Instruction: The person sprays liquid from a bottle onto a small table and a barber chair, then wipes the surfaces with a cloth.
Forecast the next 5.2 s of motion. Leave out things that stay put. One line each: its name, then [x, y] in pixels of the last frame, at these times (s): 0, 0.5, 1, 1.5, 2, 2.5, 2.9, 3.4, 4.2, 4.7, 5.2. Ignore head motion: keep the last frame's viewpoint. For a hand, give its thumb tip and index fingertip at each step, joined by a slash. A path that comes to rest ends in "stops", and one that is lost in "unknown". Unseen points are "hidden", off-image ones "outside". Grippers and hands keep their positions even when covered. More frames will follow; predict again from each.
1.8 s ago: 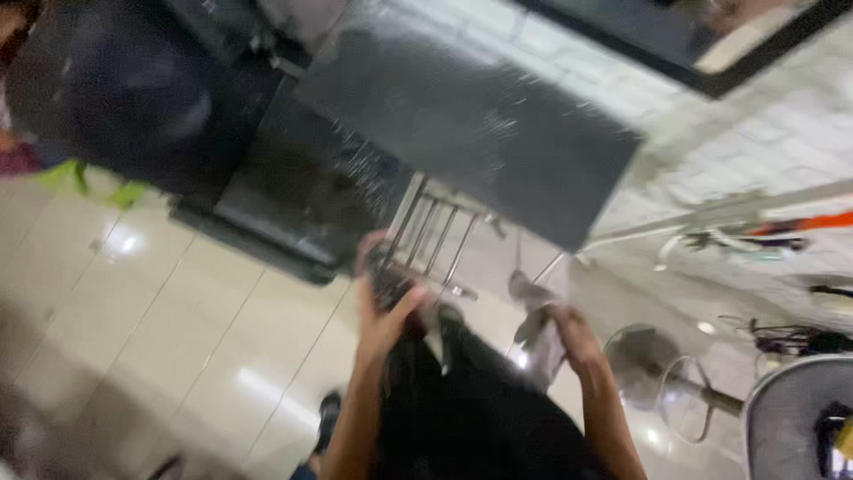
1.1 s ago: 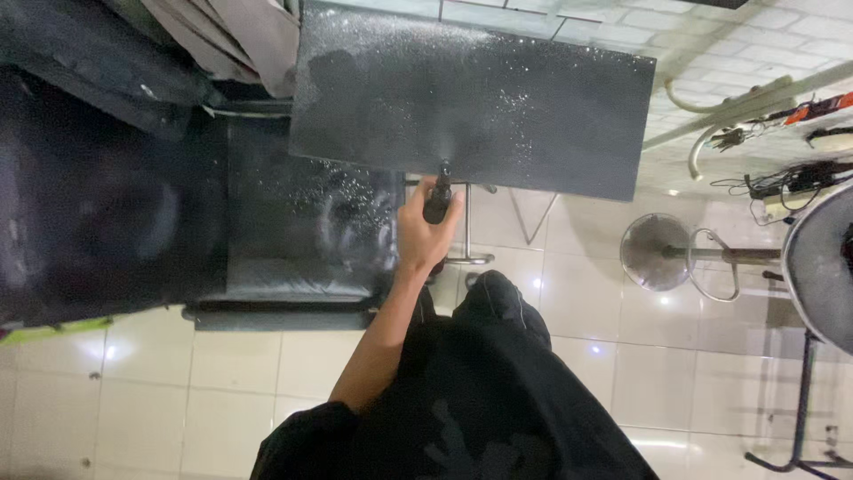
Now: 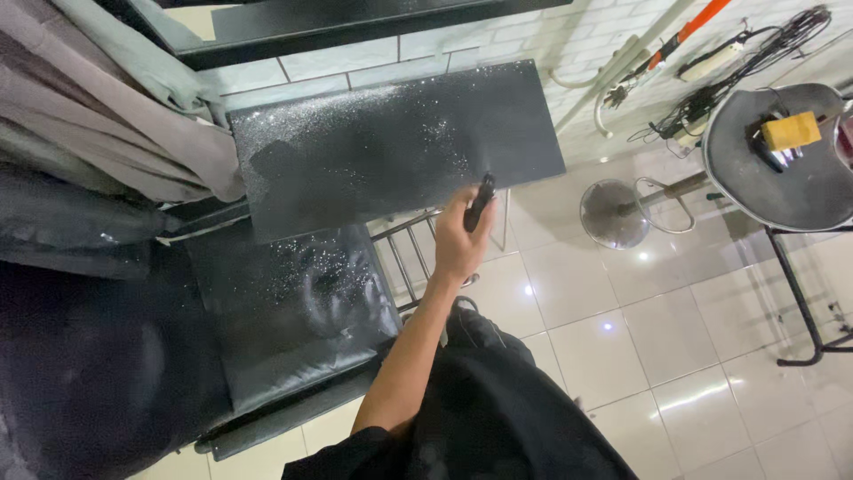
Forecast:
brown spray bottle with black trigger: [478, 205] [491, 213] [341, 237] [328, 228] [414, 170] [314, 171] [267, 236] [343, 274] [444, 230] [334, 228] [448, 289]
light grey-pink cloth: hidden [558, 352] [574, 364] [549, 324] [575, 390] [563, 374] [552, 345] [555, 353] [560, 385] [558, 359] [429, 259]
left hand: [490, 203]/[485, 194] [500, 209]/[495, 198] [350, 232]/[350, 229] [333, 219]/[330, 214] [422, 159]/[413, 158] [321, 159]/[321, 164] [274, 221]/[270, 225] [352, 258]/[348, 260] [457, 221]/[449, 220] [343, 210]/[344, 220] [472, 275]/[474, 275]
right hand: [562, 376]/[567, 388] [563, 344]/[568, 355] [551, 344]/[560, 355] [561, 316]/[569, 331] [557, 367]/[563, 379] [557, 362]/[565, 374] [547, 336]/[561, 354] [552, 341]/[560, 358] [556, 374]/[565, 389] [564, 350]/[570, 360] [460, 283]/[450, 267]

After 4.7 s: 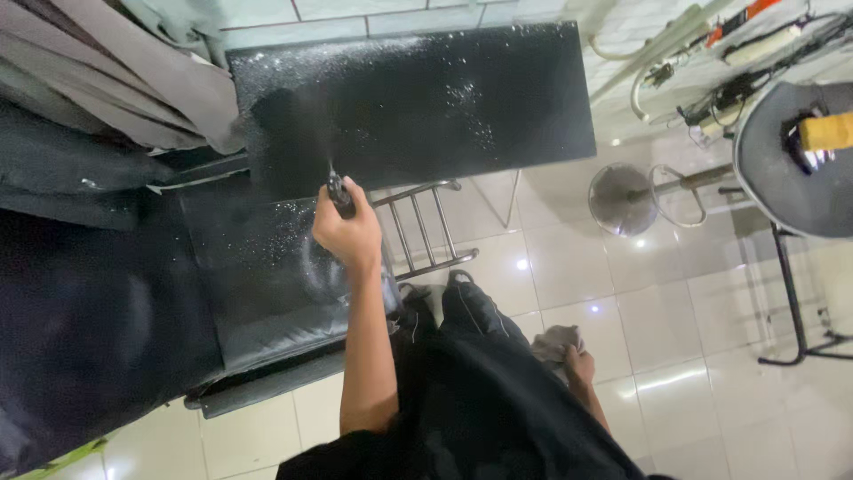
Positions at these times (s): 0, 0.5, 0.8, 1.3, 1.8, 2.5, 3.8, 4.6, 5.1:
brown spray bottle with black trigger: [341, 197] [457, 271] [456, 259] [489, 265] [499, 246] [606, 130] [457, 116] [409, 222] [438, 227]
light grey-pink cloth: [556, 345] [439, 237] [482, 230] [467, 238] [444, 252] [469, 291] [351, 329] [379, 282] [400, 248]
left hand: [353, 179]/[353, 189] [485, 259]/[486, 259] [476, 247]/[477, 247] [470, 240]/[482, 233] [411, 261]/[422, 243] [452, 304]/[458, 303] [330, 341]/[343, 328] [413, 258]/[430, 242] [443, 266]/[444, 258]
right hand: [564, 337]/[568, 346] [470, 266]/[460, 247] [471, 284]/[495, 241] [469, 276]/[487, 232] [508, 204]/[486, 203] [597, 80]/[584, 93] [456, 43]/[443, 75] [417, 164]/[382, 175] [448, 180]/[426, 175]

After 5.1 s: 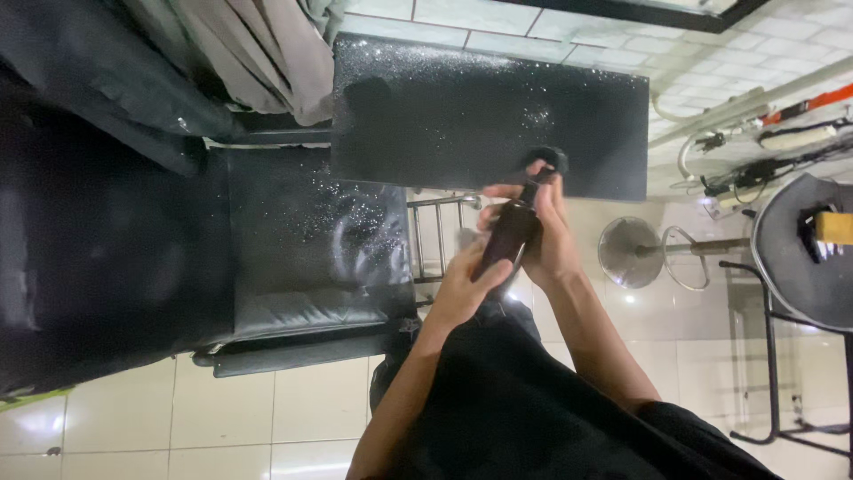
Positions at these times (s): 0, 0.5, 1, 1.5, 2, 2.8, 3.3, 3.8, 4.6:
brown spray bottle with black trigger: [513, 229] [525, 165] [489, 133] [434, 128] [424, 208] [649, 230] [646, 187] [515, 154] [495, 229]
light grey-pink cloth: [467, 243] [456, 290] [395, 318] [376, 329] [375, 334] [404, 315] [405, 326] [396, 333] [389, 337]
left hand: [508, 267]/[505, 261] [442, 250]/[471, 265] [364, 305]/[394, 306] [338, 319]/[361, 315] [333, 327]/[354, 321] [373, 292]/[391, 295] [373, 305]/[393, 306] [358, 320]/[379, 319] [353, 330]/[369, 325]
right hand: [543, 187]/[515, 179] [550, 108]/[530, 116] [508, 77]/[492, 82] [433, 67]/[419, 83] [397, 163]/[394, 177] [691, 183]/[665, 197] [692, 141]/[660, 157] [531, 89]/[510, 117] [483, 183]/[480, 190]

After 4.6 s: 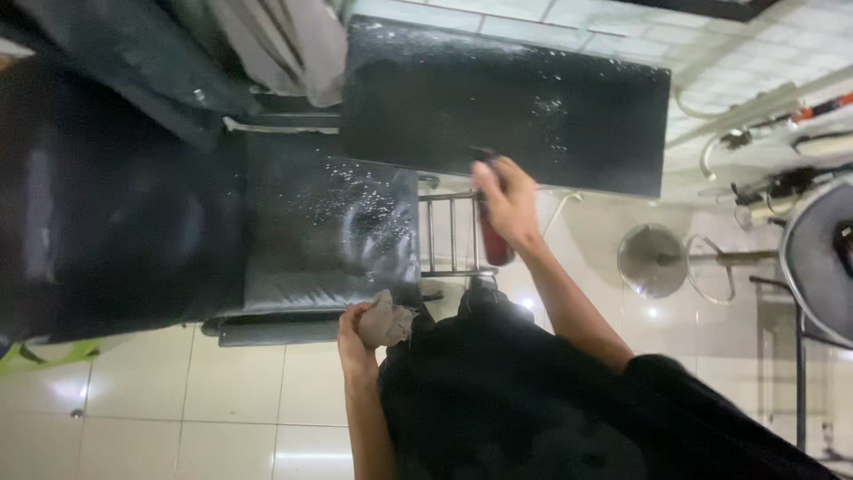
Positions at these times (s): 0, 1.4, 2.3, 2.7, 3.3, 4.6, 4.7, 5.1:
brown spray bottle with black trigger: [493, 216] [554, 111] [426, 102] [427, 163] [692, 245] [572, 211] [613, 220] [649, 259]
light grey-pink cloth: [385, 321] [382, 338] [381, 349] [384, 345] [389, 328] [410, 324] [417, 314] [469, 285]
left hand: [350, 311]/[366, 307] [342, 329]/[361, 326] [345, 345]/[362, 336] [349, 340]/[367, 332] [353, 316]/[370, 312] [381, 309]/[398, 309] [390, 296]/[407, 299] [453, 260]/[466, 269]
right hand: [482, 168]/[481, 176] [587, 47]/[554, 73] [430, 26]/[412, 67] [402, 95]/[402, 132] [716, 191]/[702, 199] [590, 157]/[567, 177] [638, 165]/[614, 183] [689, 210]/[656, 217]

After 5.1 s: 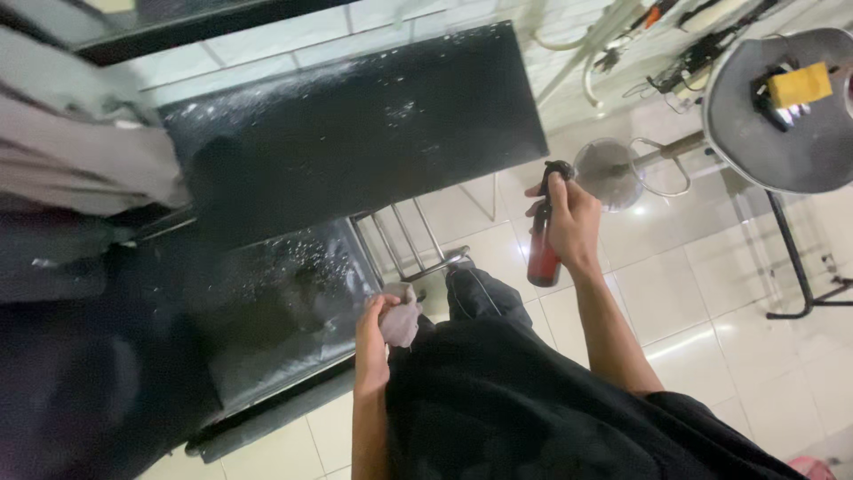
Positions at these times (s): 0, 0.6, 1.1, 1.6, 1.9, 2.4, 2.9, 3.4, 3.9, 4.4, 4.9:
brown spray bottle with black trigger: [545, 233] [551, 139] [539, 190] [506, 209] [461, 234] [352, 279] [342, 283] [320, 303] [312, 320] [260, 388] [273, 390]
light grey-pink cloth: [400, 316] [456, 280] [499, 236] [550, 184] [531, 62] [501, 45] [504, 95] [488, 50] [484, 110] [276, 94] [189, 171]
left hand: [375, 299]/[392, 301] [441, 269]/[450, 271] [578, 227]/[536, 191] [541, 223]/[520, 197] [497, 231]/[468, 206] [375, 267]/[344, 251] [365, 275]/[346, 258] [343, 298]/[325, 277] [328, 315]/[322, 296] [274, 374]/[274, 354] [288, 379]/[285, 359]
right hand: [561, 173]/[538, 186] [570, 71]/[542, 97] [547, 136]/[513, 143] [562, 167]/[549, 156] [546, 54]/[562, 19] [468, 60]/[474, 14] [486, 116]/[485, 94] [468, 40]/[485, 16] [453, 121]/[455, 107] [249, 112]/[234, 89] [193, 216]/[178, 199]

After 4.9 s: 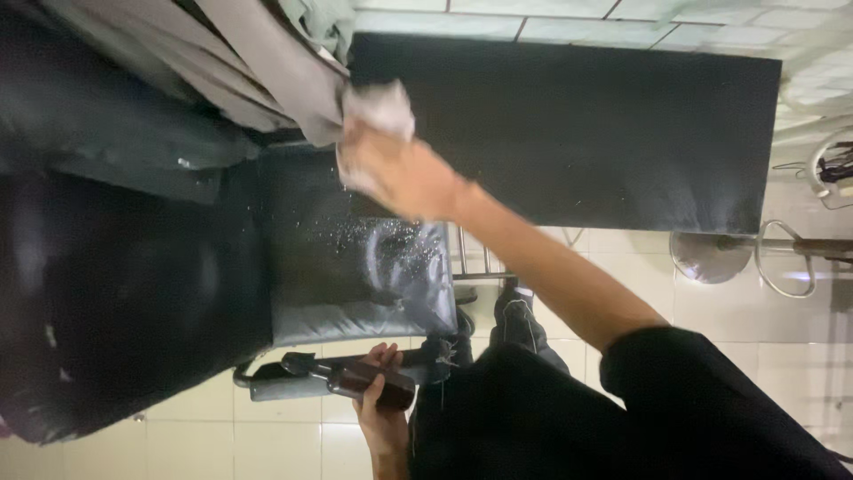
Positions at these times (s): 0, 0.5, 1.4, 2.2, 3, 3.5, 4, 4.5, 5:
brown spray bottle with black trigger: [361, 380] [385, 345] [493, 340] [836, 415] [616, 318] [622, 270] [673, 268] [736, 247] [773, 235]
light grey-pink cloth: [375, 129] [639, 234] [677, 271] [745, 286] [739, 140] [740, 143] [771, 141] [823, 243] [842, 224]
left hand: [381, 376]/[376, 349] [407, 349]/[399, 325] [513, 358]/[519, 346] [837, 458]/[831, 419] [646, 319]/[580, 269] [651, 253]/[614, 224] [708, 269]/[665, 220] [784, 258]/[753, 212] [826, 242]/[799, 197]
right hand: [360, 179]/[352, 156] [619, 258]/[610, 257] [718, 258]/[673, 220] [812, 266]/[712, 236] [708, 173]/[718, 127] [710, 168]/[722, 124] [768, 156]/[781, 121] outside outside

